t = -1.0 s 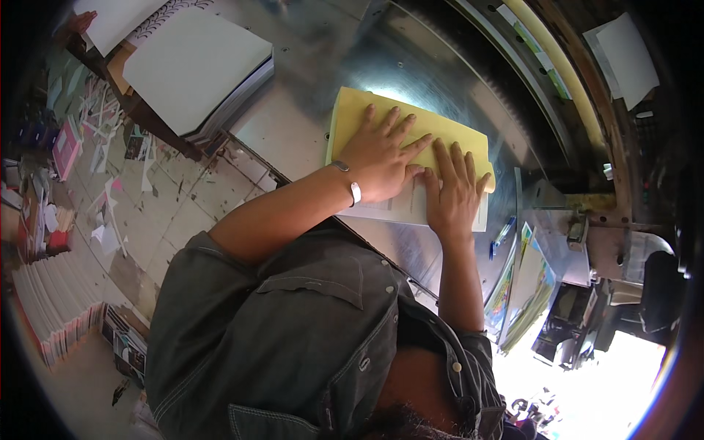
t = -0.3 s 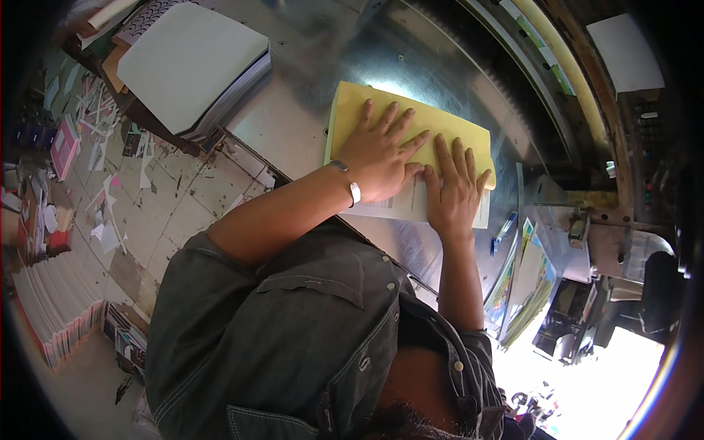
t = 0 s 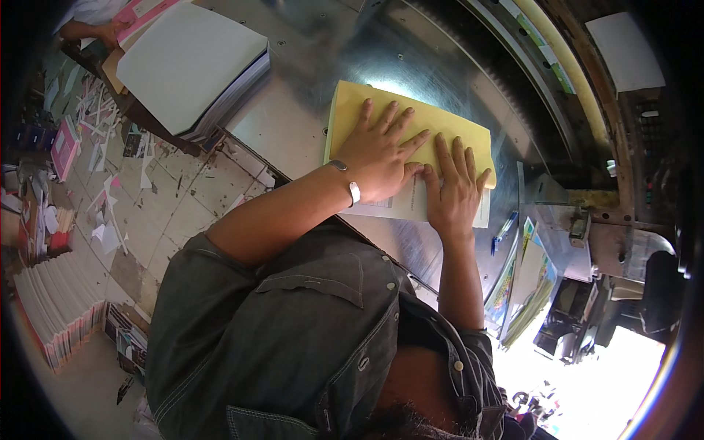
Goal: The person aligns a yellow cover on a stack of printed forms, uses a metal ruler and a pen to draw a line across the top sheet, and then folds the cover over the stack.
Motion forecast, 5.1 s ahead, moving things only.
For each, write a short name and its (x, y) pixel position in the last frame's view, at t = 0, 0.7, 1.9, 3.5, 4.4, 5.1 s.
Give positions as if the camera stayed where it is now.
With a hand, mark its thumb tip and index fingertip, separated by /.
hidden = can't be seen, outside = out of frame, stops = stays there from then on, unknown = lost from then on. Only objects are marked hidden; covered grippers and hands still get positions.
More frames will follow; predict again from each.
yellow paper cover: (415, 130) (414, 137) (410, 140) (423, 156) (426, 157) (427, 149)
stack of white printed forms: (408, 194) (411, 192) (418, 193) (462, 197) (474, 205) (474, 204)
left hand: (417, 168)/(426, 130) (404, 160)/(417, 130) (351, 156)/(377, 131) (454, 173)/(448, 159) (426, 203)/(455, 139) (396, 231)/(467, 161)

